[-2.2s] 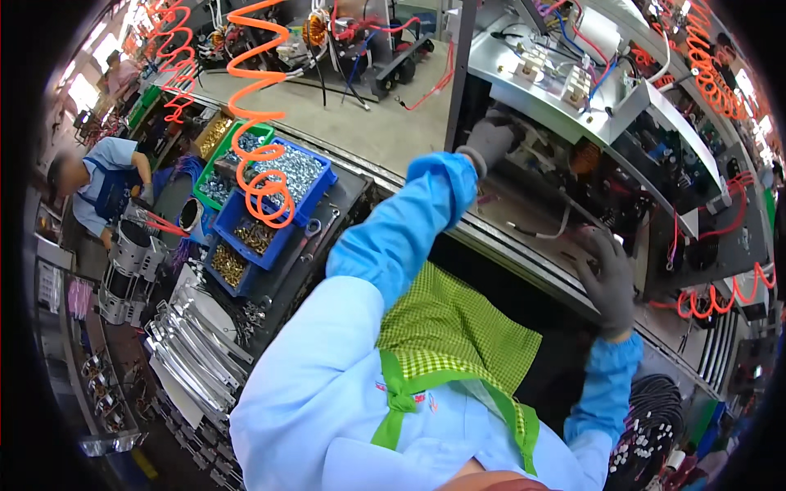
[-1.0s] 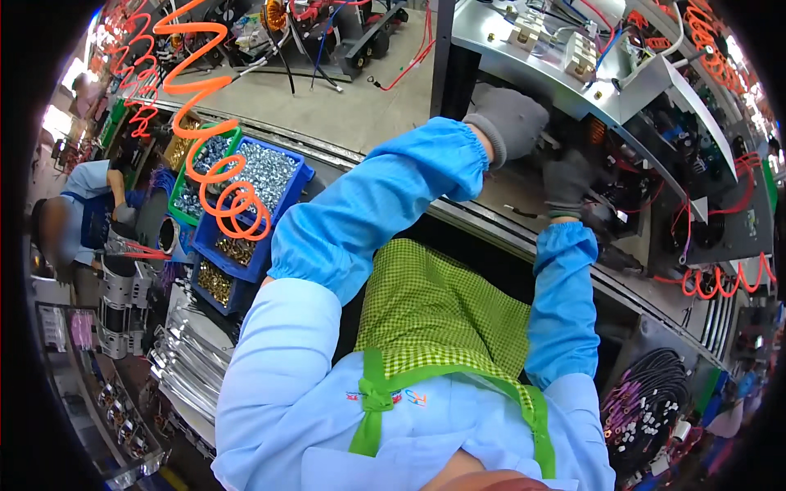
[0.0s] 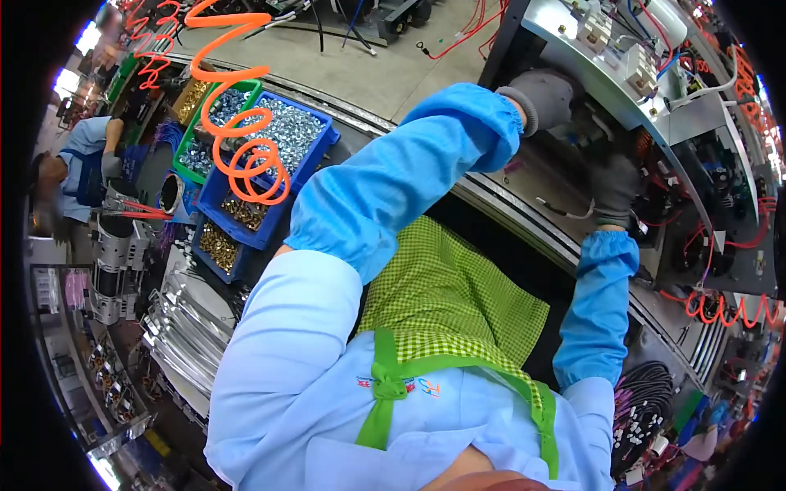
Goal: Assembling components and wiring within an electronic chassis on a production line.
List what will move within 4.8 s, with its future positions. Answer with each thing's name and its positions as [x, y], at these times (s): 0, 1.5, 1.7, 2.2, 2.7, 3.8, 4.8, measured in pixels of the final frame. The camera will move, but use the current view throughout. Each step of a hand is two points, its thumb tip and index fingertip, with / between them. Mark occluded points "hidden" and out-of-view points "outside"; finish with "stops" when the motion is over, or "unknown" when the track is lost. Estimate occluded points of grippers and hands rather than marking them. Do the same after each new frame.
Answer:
white-sleeved cable: [577, 216] [577, 216] [577, 216] [597, 207] [593, 199] [577, 170] hidden
left hand: [566, 108]/[563, 101] [506, 159]/[509, 148] [537, 210]/[540, 195] [565, 176]/[553, 185] [589, 184]/[590, 194] [567, 154]/[567, 148] [521, 144]/[519, 136]
right hand: [598, 146]/[609, 136] [594, 200]/[595, 193] [606, 239]/[602, 237] [607, 223]/[615, 211] [595, 209]/[596, 189] [599, 175]/[606, 156] [606, 218]/[612, 204]

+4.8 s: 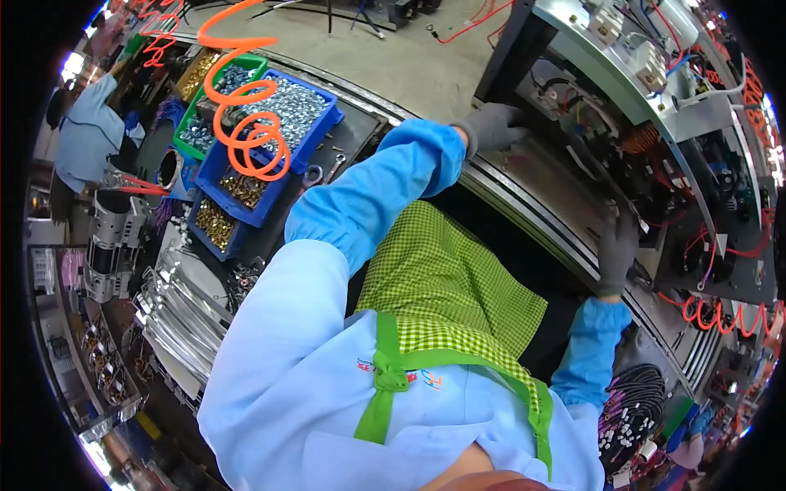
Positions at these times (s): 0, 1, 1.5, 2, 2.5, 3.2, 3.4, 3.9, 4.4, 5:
short purple-sleeved wire with ring terminals: hidden [537, 151] [541, 187] [537, 194] [524, 177] [547, 131] [545, 108] [538, 107] [537, 113] [543, 110]
left hand: [530, 133]/[528, 126] [540, 155]/[541, 154] [546, 195]/[543, 183] [546, 214]/[550, 199] [542, 192]/[542, 181] [549, 147]/[552, 129] [550, 123]/[550, 99] [554, 121]/[553, 101] [555, 132]/[556, 118] [554, 128]/[557, 118]
right hand: [610, 215]/[617, 201] [570, 212]/[564, 202] [561, 201]/[563, 196] [560, 212]/[556, 207] [547, 211]/[551, 187] [592, 127]/[598, 123] [569, 131]/[574, 126] [567, 114]/[574, 110] [572, 125]/[577, 113] [577, 147]/[584, 133]

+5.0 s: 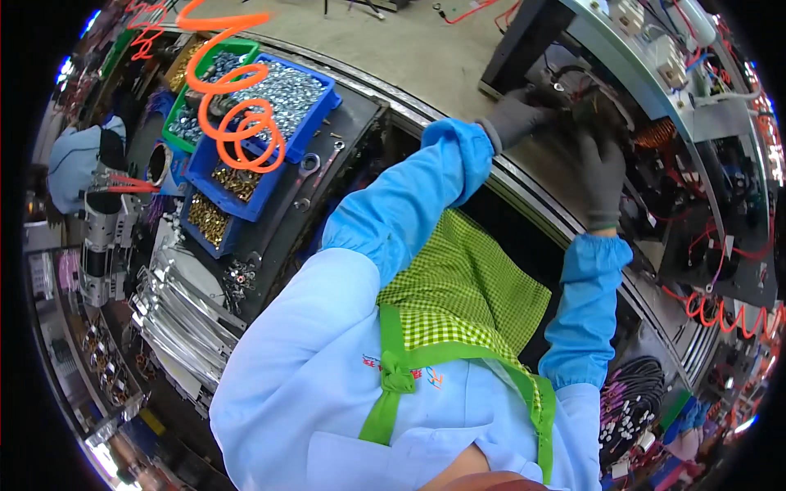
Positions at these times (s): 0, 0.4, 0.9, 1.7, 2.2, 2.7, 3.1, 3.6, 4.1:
grey pneumatic screwdriver: [639, 261] [639, 261] [639, 261] [543, 217] [539, 216] [534, 210] [525, 211] [538, 219] [526, 209]
right hand: [584, 134]/[590, 120] [628, 265]/[641, 246] [624, 293]/[635, 275] [561, 233]/[524, 231] [557, 229]/[520, 229] [566, 219]/[514, 210] [551, 217]/[505, 213] [560, 224]/[521, 227] [545, 213]/[506, 214]

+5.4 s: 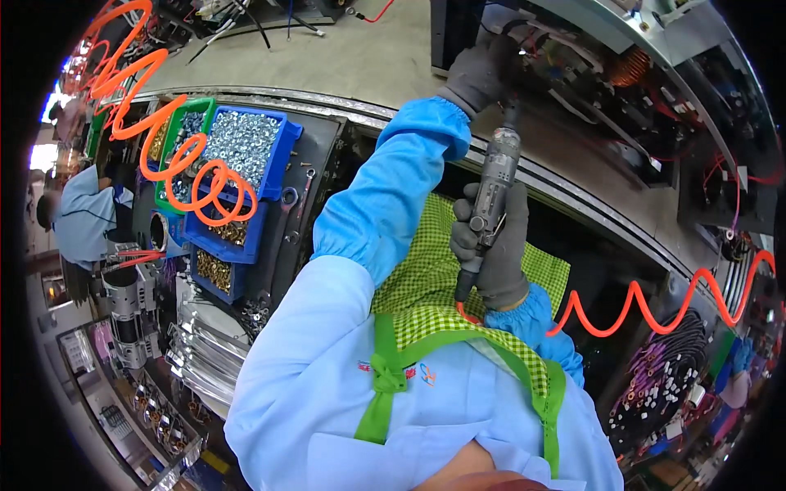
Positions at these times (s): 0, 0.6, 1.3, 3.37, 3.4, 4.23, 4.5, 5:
grey pneumatic screwdriver: [494, 184] [488, 178] [486, 180] [642, 208] stops
left hand: [515, 63]/[509, 48] [515, 66]/[511, 47] [520, 78]/[522, 45] [492, 67]/[488, 51] [492, 67]/[489, 51] [504, 81]/[502, 65] [505, 79]/[507, 63] [504, 69]/[501, 55]
right hand: [523, 187]/[470, 192] [527, 183]/[468, 186] [523, 180]/[466, 186] [520, 109]/[518, 96] [524, 104]/[523, 89] [519, 71]/[518, 62] [526, 77]/[527, 66] [530, 59]/[539, 54]

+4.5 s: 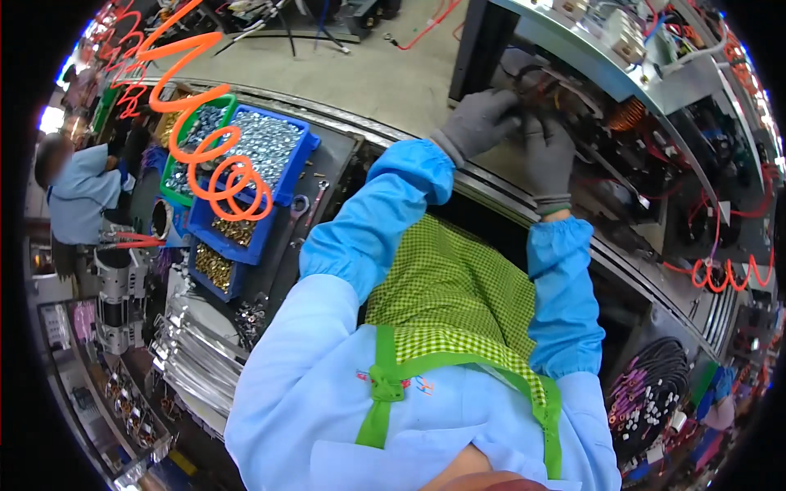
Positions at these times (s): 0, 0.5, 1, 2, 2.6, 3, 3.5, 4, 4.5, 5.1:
left hand: [512, 116]/[516, 101] [512, 107]/[511, 93] [510, 107]/[513, 94] [501, 95]/[505, 78] [501, 105]/[502, 91] [503, 103]/[504, 89] [508, 103]/[515, 88] [505, 104]/[513, 90] [503, 94]/[504, 84] [501, 89]/[505, 75]
right hand: [532, 116]/[534, 106] [537, 100]/[545, 95] [537, 106]/[538, 92] [580, 184]/[582, 159] [524, 120]/[524, 103] [526, 122]/[520, 106] [536, 128]/[536, 109] [576, 114]/[580, 103] [554, 143]/[560, 131] [500, 165]/[509, 145]

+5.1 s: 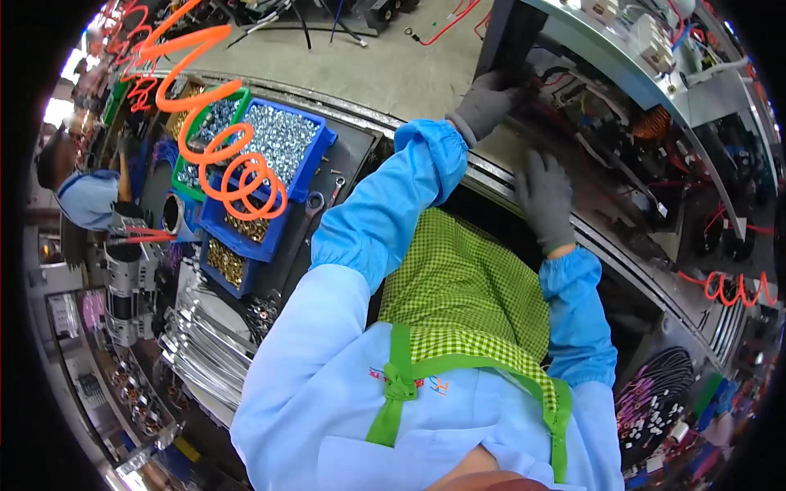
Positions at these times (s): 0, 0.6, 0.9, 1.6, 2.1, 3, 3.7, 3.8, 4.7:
long thin red wire: [559, 125] [563, 120] [568, 129] [554, 129] [550, 124] [556, 141] [555, 139] [550, 132] [561, 124]
left hand: [528, 91]/[531, 76] [528, 97]/[529, 82] [539, 100]/[539, 87] [525, 106]/[525, 94] [531, 106]/[523, 89] [491, 100]/[492, 86] [488, 87]/[488, 76] [483, 94]/[482, 82] [521, 107]/[518, 93]
right hand: [523, 168]/[533, 148] [518, 137]/[520, 124] [523, 153]/[526, 141] [527, 153]/[527, 143] [535, 147]/[531, 127] [539, 129]/[521, 112] [543, 140]/[538, 123] [533, 131]/[528, 117] [533, 142]/[530, 121]

